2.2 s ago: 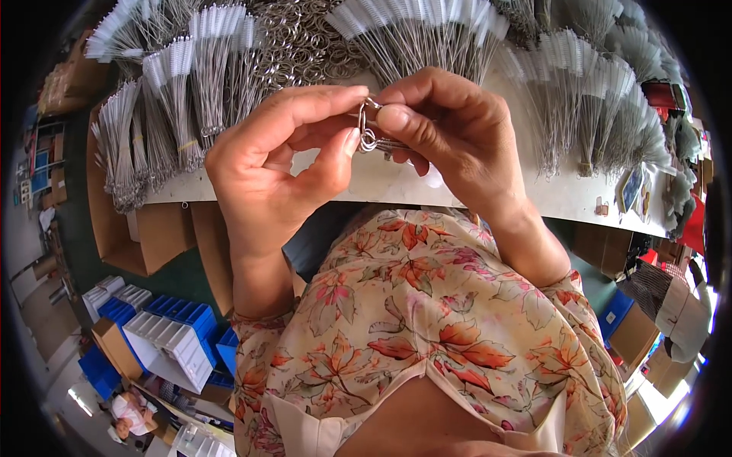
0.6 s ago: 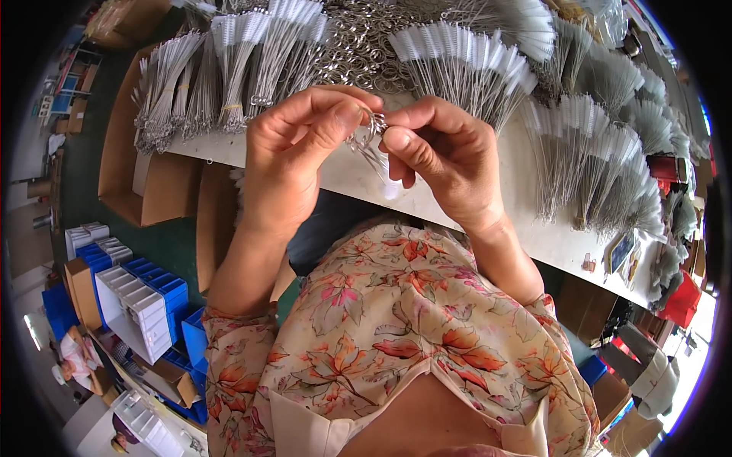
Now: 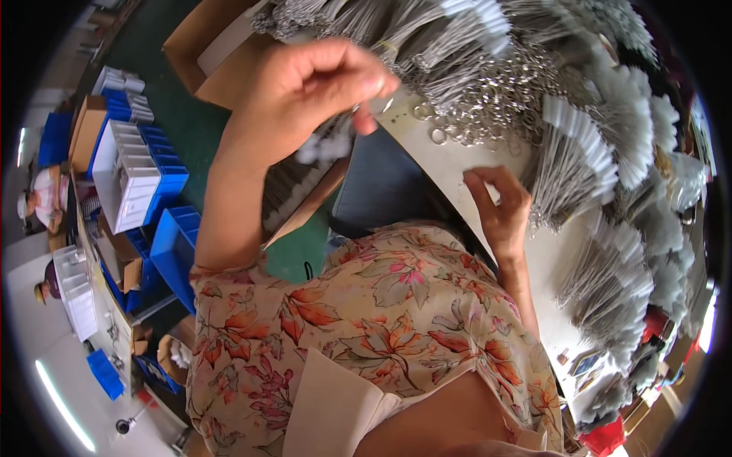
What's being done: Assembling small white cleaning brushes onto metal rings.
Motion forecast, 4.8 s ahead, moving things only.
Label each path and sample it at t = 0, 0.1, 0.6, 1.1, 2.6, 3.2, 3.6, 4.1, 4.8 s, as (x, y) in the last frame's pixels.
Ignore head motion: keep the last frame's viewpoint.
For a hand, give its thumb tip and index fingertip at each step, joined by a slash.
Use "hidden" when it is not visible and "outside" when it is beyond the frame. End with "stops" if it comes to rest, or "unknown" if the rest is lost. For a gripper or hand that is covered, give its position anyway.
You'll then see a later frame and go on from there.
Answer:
set of white brushes on a metal ring: (337, 135) (333, 142) (326, 123) hidden hidden hidden hidden hidden hidden
bunch of small white wire brushes: hidden hidden hidden hidden (661, 176) (639, 161) (681, 177) (658, 262) (698, 261)
left hand: (376, 78)/(382, 93) (352, 125)/(349, 133) (336, 115)/(336, 105) outside (521, 14)/(516, 16) (514, 13)/(507, 13) (526, 9)/(518, 6) (519, 1)/(521, 11) (566, 94)/(567, 101)
right hand: (469, 180)/(473, 173) (464, 194)/(465, 190) (452, 199)/(453, 193) (515, 175)/(513, 169) (642, 166)/(642, 171) (632, 173)/(634, 173) (669, 177)/(668, 180) (655, 262)/(656, 270) unknown

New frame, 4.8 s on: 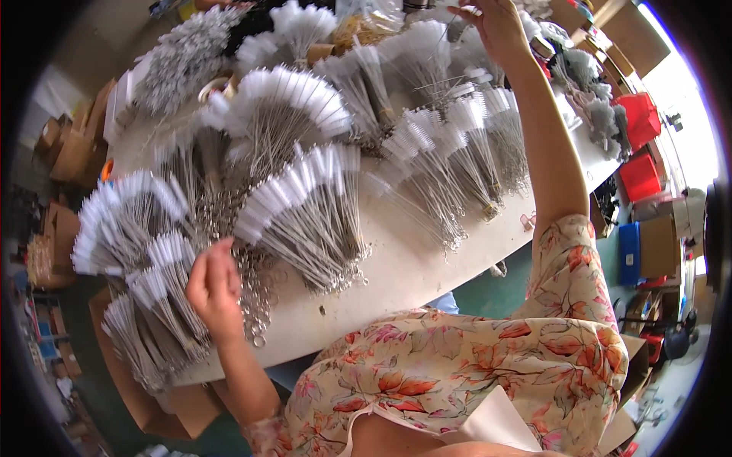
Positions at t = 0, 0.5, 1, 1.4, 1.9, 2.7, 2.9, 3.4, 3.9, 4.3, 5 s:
bunch of small white wire brushes: (463, 11) (274, 286) (465, 206) (381, 309) (418, 268) (342, 304) (374, 269) (296, 306) (304, 314) (312, 317) (297, 314)
metal ring: hidden hidden hidden hidden (286, 260) (299, 299) (301, 309) (279, 306) (291, 320) (262, 334) (275, 313)
left hand: (216, 252)/(227, 240) (298, 244)/(281, 241) (349, 308)/(342, 294) (347, 330)/(341, 319) (280, 273)/(275, 270) (271, 312)/(270, 304) (273, 329)/(278, 310) (268, 328)/(250, 312) (273, 335)/(259, 320) (245, 355)/(229, 328) (262, 334)/(250, 316)
right hand: outside (348, 198)/(332, 189) (416, 247)/(422, 245) (358, 319)/(360, 324) (363, 289)/(363, 285) (300, 332)/(295, 327) (310, 332)/(301, 330) (271, 319)/(273, 323) (278, 329)/(280, 330) (291, 331)/(296, 330) (277, 329)/(276, 322)

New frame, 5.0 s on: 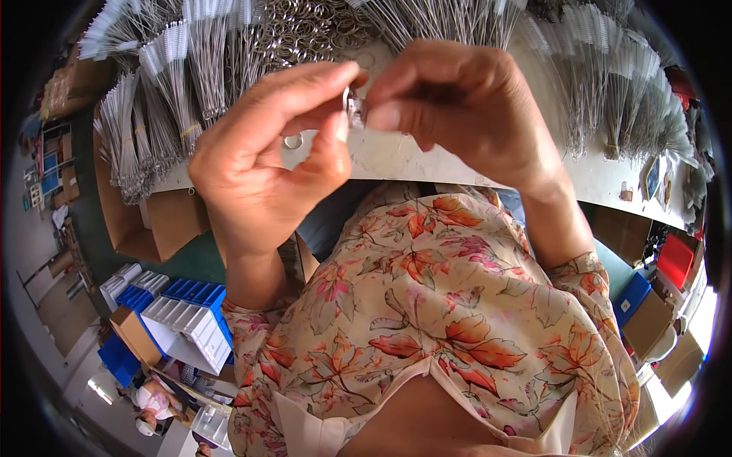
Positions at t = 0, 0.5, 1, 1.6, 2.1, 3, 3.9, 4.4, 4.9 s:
bunch of small white wire brushes: (383, 117) (425, 125) (443, 139) (443, 139) (443, 139) (443, 139) (443, 139) (443, 139) hidden
metal ring: (347, 105) (348, 112) (368, 156) (368, 156) (368, 156) (368, 156) (368, 156) (368, 156) hidden
bunch of small white wire brushes: hidden hidden hidden outside (558, 56) (654, 94) (384, 110) (456, 89) (465, 155)
left hand: (330, 113)/(331, 66) (331, 112)/(340, 80) (243, 49)/(238, 58) (220, 42)/(224, 45) (149, 121)/(148, 132) (124, 153)/(128, 146) (476, 10)/outside (480, 105)/outside (450, 197)/(444, 129)
right hand: (374, 107)/(370, 99) (376, 134)/(372, 124) (415, 59)/(408, 49) outside (553, 63)/(555, 59) (651, 93)/(653, 94) (552, 32)/(519, 8) (460, 90)/(440, 97) (460, 150)/(456, 160)

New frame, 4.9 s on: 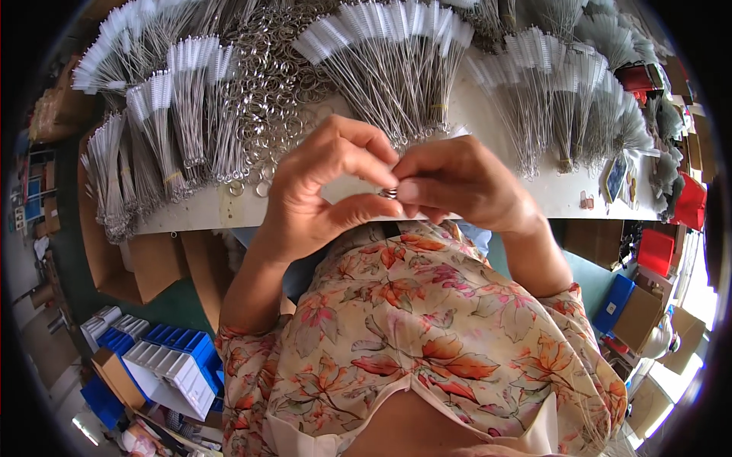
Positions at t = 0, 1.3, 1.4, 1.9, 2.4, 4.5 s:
bunch of small white wire brushes: hidden (392, 169) (359, 162) (346, 141) (349, 114) (232, 258)
metal ring: hidden (333, 151) (326, 150) (313, 128) (298, 116) hidden
bunch of small white wire brushes: (406, 194) (380, 191) (389, 170) (346, 140) (349, 118) (231, 259)
left hand: (395, 232)/(385, 174) (316, 166)/(320, 114) (308, 167)/(298, 103) (280, 141)/(278, 73) (263, 100)/(287, 91) (223, 258)/(221, 255)
right hand: (401, 190)/(401, 199) (369, 186)/(363, 174) (389, 174)/(376, 163) (335, 136)/(334, 127) (354, 128)/(342, 117) (333, 212)/(326, 209)

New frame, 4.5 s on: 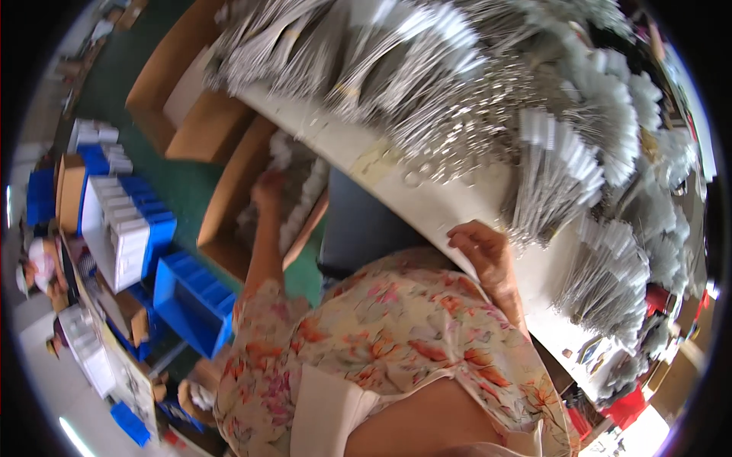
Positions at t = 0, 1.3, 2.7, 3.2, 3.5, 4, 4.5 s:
bunch of small white wire brushes: hidden outside outside outside (482, 13) (461, 46) (442, 58)
left hand: (269, 182)/(268, 178) (513, 12)/(499, 5) outside outside (477, 10)/(480, 11) (450, 52)/(458, 63) (432, 60)/(441, 71)
right hand: (452, 243)/(447, 237) (592, 97)/(591, 104) (664, 176)/(659, 180) (652, 179)/(649, 187) (676, 213)/(672, 212) (636, 247)/(632, 251) (654, 226)/(649, 224)

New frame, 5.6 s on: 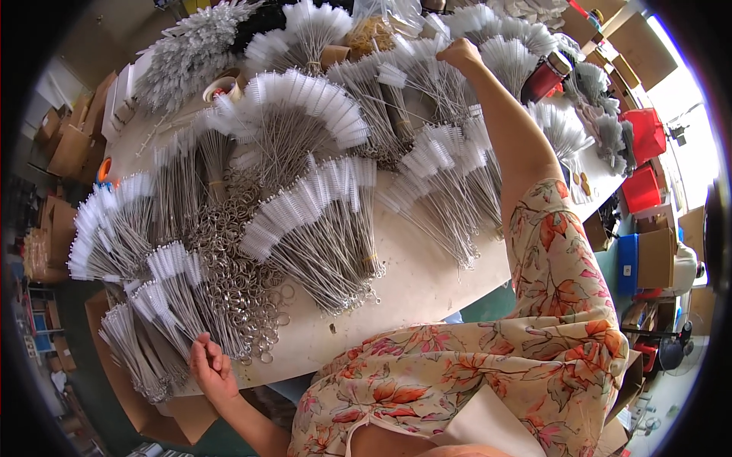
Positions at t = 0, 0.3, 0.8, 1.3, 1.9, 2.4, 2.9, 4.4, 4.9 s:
bunch of small white wire brushes: (183, 329) (194, 332) (206, 331) (333, 226) (401, 338) (357, 355) (386, 353) (306, 362) (310, 364)
left hand: (193, 345)/(202, 336) (200, 347)/(211, 339) (207, 338)/(219, 330) (336, 237)/(330, 214) (369, 347)/(356, 349) (353, 366)/(341, 356) (365, 352)/(360, 347) (298, 366)/(281, 357) (289, 365)/(280, 351)
right hand: (436, 55)/(447, 53) (442, 47)/(454, 44) (451, 22)/(455, 26) (338, 205)/(321, 207) (386, 299)/(373, 305) (354, 355)/(356, 359) (401, 351)/(401, 351) (307, 362)/(304, 361) (311, 365)/(307, 360)

